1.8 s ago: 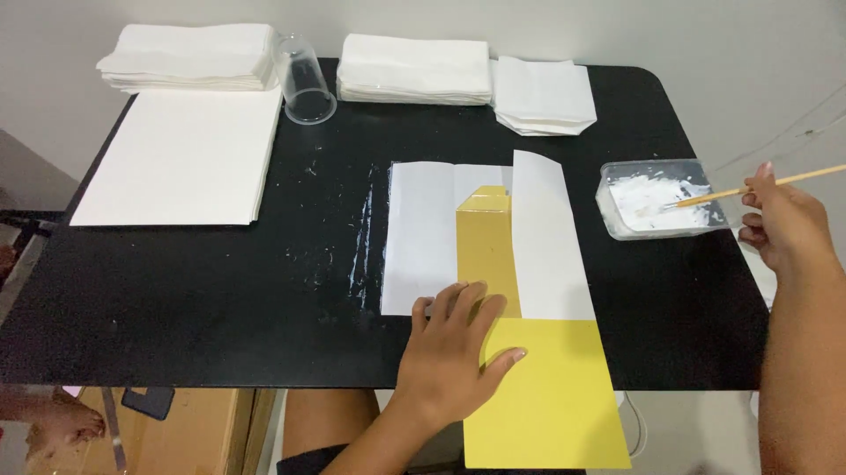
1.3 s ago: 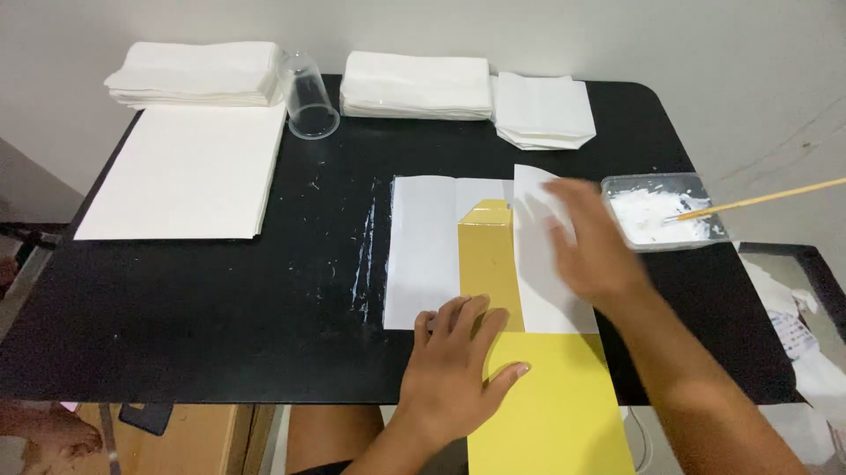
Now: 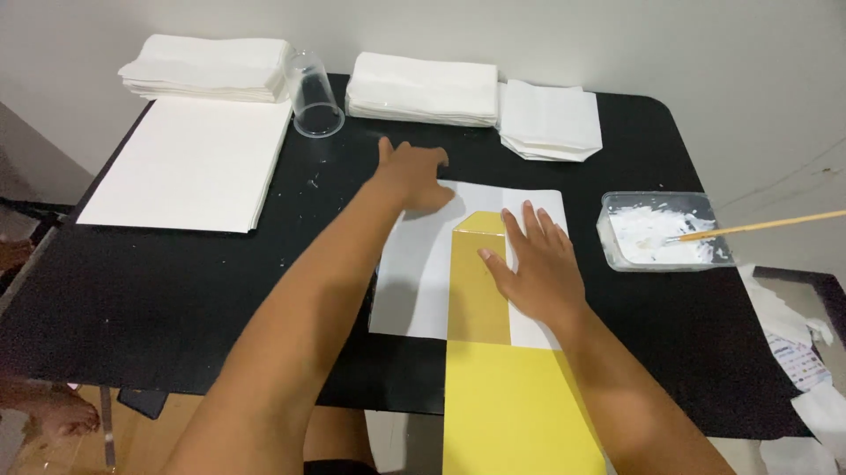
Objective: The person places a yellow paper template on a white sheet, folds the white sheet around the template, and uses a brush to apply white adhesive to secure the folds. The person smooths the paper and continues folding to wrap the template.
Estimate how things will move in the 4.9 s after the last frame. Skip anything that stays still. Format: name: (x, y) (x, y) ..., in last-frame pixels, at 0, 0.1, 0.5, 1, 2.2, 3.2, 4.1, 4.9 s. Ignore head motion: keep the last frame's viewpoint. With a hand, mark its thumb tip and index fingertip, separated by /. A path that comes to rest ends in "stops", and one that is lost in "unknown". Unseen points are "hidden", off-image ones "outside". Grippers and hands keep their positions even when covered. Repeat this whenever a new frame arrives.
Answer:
white paper sheet: (473, 264) (472, 262) (473, 260) (474, 261) (507, 265) (519, 264) stops
left hand: (444, 193)/(443, 163) (434, 188)/(436, 156) (411, 195)/(392, 152) (407, 239)/(374, 153) (463, 341)/(439, 273) (497, 332)/(504, 317) (530, 227)/(523, 199) (535, 407)/(536, 332)
right hand: (484, 246)/(504, 211) (484, 248)/(504, 212) (485, 249)/(503, 214) (483, 249)/(503, 214) (535, 223)/(528, 204) (557, 218)/(547, 200) (565, 212)/(554, 194) (564, 209)/(552, 196)

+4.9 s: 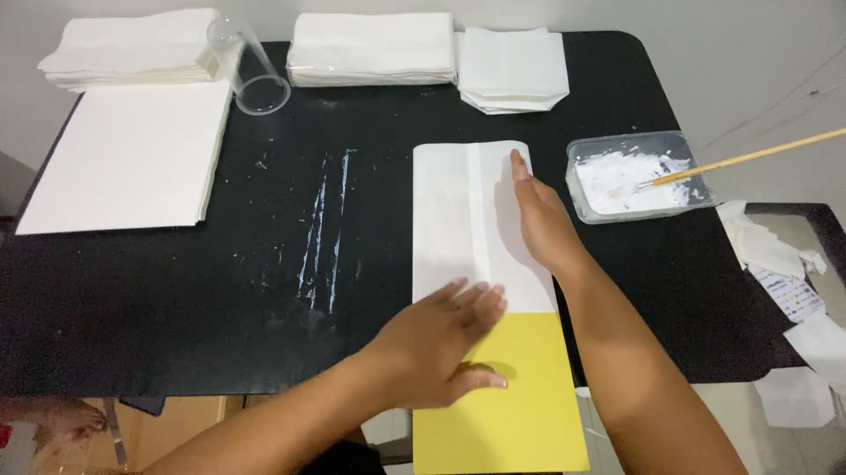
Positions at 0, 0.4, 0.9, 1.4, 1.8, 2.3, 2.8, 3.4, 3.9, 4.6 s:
white paper sheet: (480, 226) (481, 224) (482, 225) (481, 226) (480, 226) (478, 225) (468, 223) (452, 211) stops
yellow paper template: (488, 326) (488, 326) (488, 326) (488, 326) (488, 326) (488, 328) (481, 334) (452, 318) (451, 329) (449, 317)
left hand: (502, 376)/(503, 298) (486, 244)/(487, 206) (504, 202)/(493, 162) (495, 361)/(506, 333) (431, 213)/(422, 183) (428, 207)/(409, 169) (415, 195)/(385, 163) (392, 157)/(376, 148) (394, 164)/(376, 153) (409, 192)/(385, 152)
right hand: (523, 165)/(515, 151) (527, 170)/(517, 155) (528, 169)/(519, 153) (519, 165)/(514, 153) (560, 150)/(521, 137) (488, 205)/(522, 165) (507, 183)/(538, 150) (501, 172)/(525, 154) (512, 162)/(528, 148) (494, 180)/(522, 151)

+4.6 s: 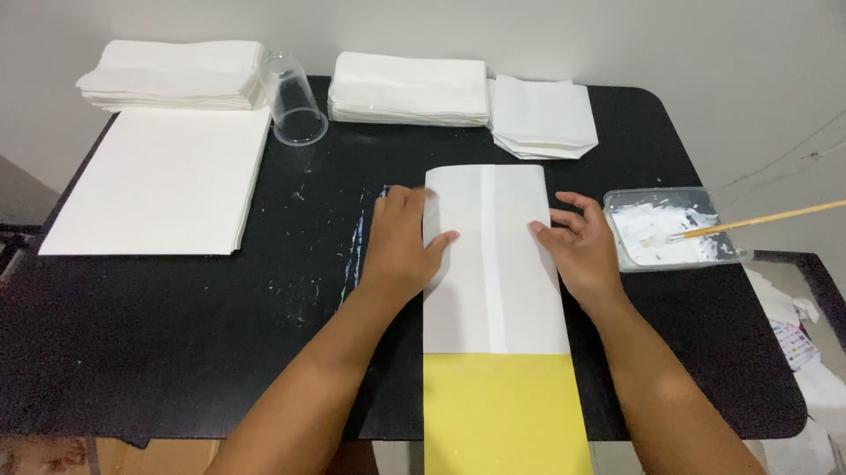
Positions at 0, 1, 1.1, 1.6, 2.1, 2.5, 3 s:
white paper sheet: (492, 259) (494, 268) (493, 269) (493, 267) (495, 272) (494, 274) (496, 279)
left hand: (451, 235)/(427, 194) (458, 238)/(445, 218) (458, 237)/(446, 217) (458, 238)/(447, 217) (458, 238)/(456, 225) (464, 239)/(479, 224) (490, 260)/(497, 243)
right hand: (533, 227)/(558, 200) (523, 238)/(528, 222) (524, 238)/(528, 221) (524, 238)/(529, 220) (525, 240)/(532, 226) (523, 240)/(513, 214) (509, 253)/(498, 233)

